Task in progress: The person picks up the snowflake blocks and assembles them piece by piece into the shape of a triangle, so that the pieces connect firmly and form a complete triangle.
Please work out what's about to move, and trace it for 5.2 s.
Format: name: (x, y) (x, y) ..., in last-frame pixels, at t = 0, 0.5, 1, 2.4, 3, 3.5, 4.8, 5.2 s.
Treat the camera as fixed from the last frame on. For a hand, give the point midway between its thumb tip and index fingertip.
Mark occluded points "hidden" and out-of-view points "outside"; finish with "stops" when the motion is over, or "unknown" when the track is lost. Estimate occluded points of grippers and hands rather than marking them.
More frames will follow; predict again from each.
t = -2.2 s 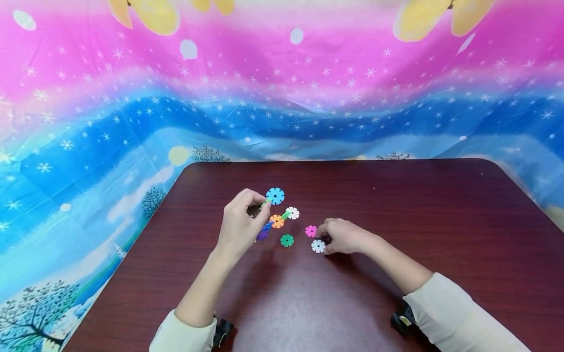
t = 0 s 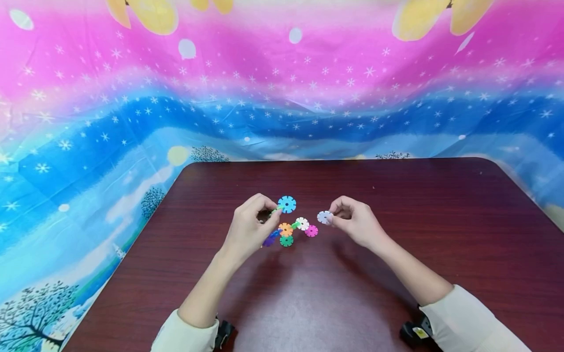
multicolored snowflake block assembly: (279, 227) (291, 234) (294, 242) (287, 234) (272, 220) stops
pale lavender snowflake block: (325, 217) (323, 211) (321, 216) (306, 207) (285, 188) (276, 183) stops
left hand: (282, 212) (295, 223) (300, 230) (287, 219) (271, 206) stops
right hand: (333, 217) (331, 211) (327, 216) (325, 216) (317, 220) (312, 228) (316, 234) (319, 232)

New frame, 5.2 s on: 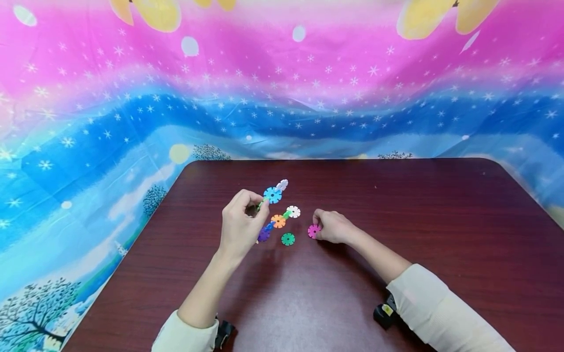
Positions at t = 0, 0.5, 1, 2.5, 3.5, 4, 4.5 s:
multicolored snowflake block assembly: (271, 218) (273, 220) (277, 224) (288, 233) (290, 231) (288, 234) (287, 236)
pale lavender snowflake block: (282, 185) (284, 187) (292, 193) (307, 206) (307, 203) (297, 207) (294, 209)
pink snowflake block: (314, 232) (317, 228) (319, 209) (317, 201) (316, 198) (307, 202) (302, 205)
left hand: (270, 204) (271, 205) (277, 210) (290, 221) (290, 218) (298, 208) (301, 211)
right hand: (320, 232) (325, 226) (328, 209) (324, 199) (323, 196) (314, 199) (307, 200)

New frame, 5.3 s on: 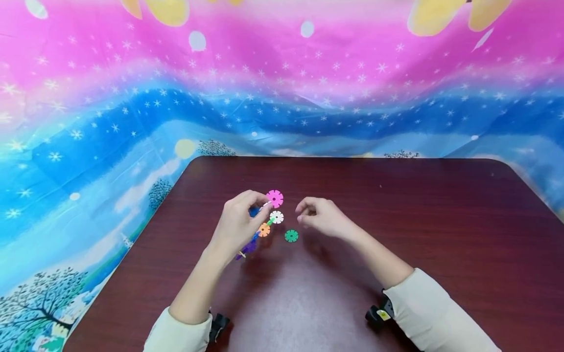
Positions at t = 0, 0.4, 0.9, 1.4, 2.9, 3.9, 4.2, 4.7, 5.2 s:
multicolored snowflake block assembly: (262, 228) (254, 230) (250, 233) (255, 236) (277, 252) (283, 249) (284, 244) (283, 235) (284, 231)
pale lavender snowflake block: (266, 205) hidden hidden hidden hidden (290, 226) (284, 221) (277, 211) (269, 207)
pink snowflake block: (274, 198) (265, 203) (262, 205) (269, 207) (297, 222) (298, 217) (292, 210) (281, 200) (270, 194)
dark green snowflake block: (292, 236) (290, 236) (290, 235) (299, 219) (309, 212) (310, 208) (303, 200) (290, 188) (274, 180)
left hand: (273, 207) (264, 212) (261, 214) (268, 217) (295, 230) (294, 222) (289, 217) (279, 206) (268, 200)
right hand: (301, 217) (291, 233) (294, 237) (305, 217) (315, 213) (315, 210) (327, 208) (330, 219) (323, 212)

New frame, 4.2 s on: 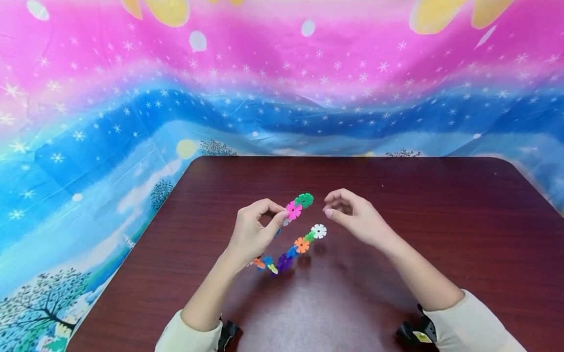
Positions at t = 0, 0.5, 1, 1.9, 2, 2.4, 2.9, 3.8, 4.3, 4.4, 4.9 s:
multicolored snowflake block assembly: (285, 244) (285, 236) (286, 231) (289, 230) (290, 231) (293, 232) (294, 226) (303, 238) (302, 238) (301, 238) (305, 230)
pale lavender snowflake block: (285, 221) (278, 211) (271, 207) (282, 210) (284, 212) (287, 214) (287, 209) (291, 219) (291, 220) (290, 219) (289, 213)
pink snowflake block: (293, 210) (283, 201) (271, 194) (284, 197) (286, 198) (289, 201) (292, 198) (295, 207) (294, 208) (293, 208) (293, 200)
dark green snowflake block: (304, 200) (291, 188) (275, 181) (288, 183) (291, 184) (294, 187) (297, 186) (301, 193) (300, 194) (299, 194) (296, 187)
left hand: (291, 217) (280, 206) (269, 201) (281, 202) (283, 204) (287, 206) (290, 186) (304, 189) (303, 192) (301, 191) (297, 183)
right hand: (329, 208) (332, 219) (325, 212) (305, 210) (305, 210) (307, 209) (311, 209) (315, 216) (313, 216) (313, 215) (324, 219)

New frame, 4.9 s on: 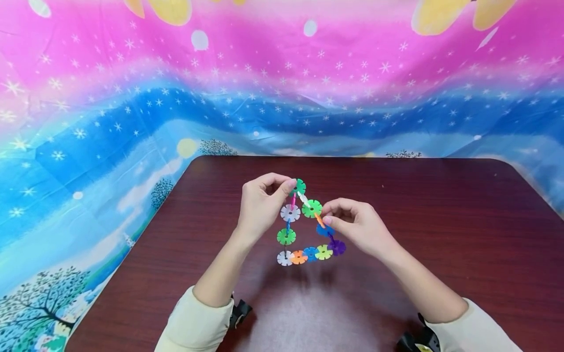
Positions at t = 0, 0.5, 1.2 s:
multicolored snowflake block assembly: (307, 230) (311, 225) (332, 219)
pale lavender snowflake block: (291, 212) (298, 206) (322, 197)
pink snowflake block: (294, 199) (301, 193) (326, 188)
dark green snowflake block: (298, 187) (303, 181) (330, 181)
left hand: (299, 183) (297, 183) (311, 215)
right hand: (325, 218) (337, 222) (355, 215)

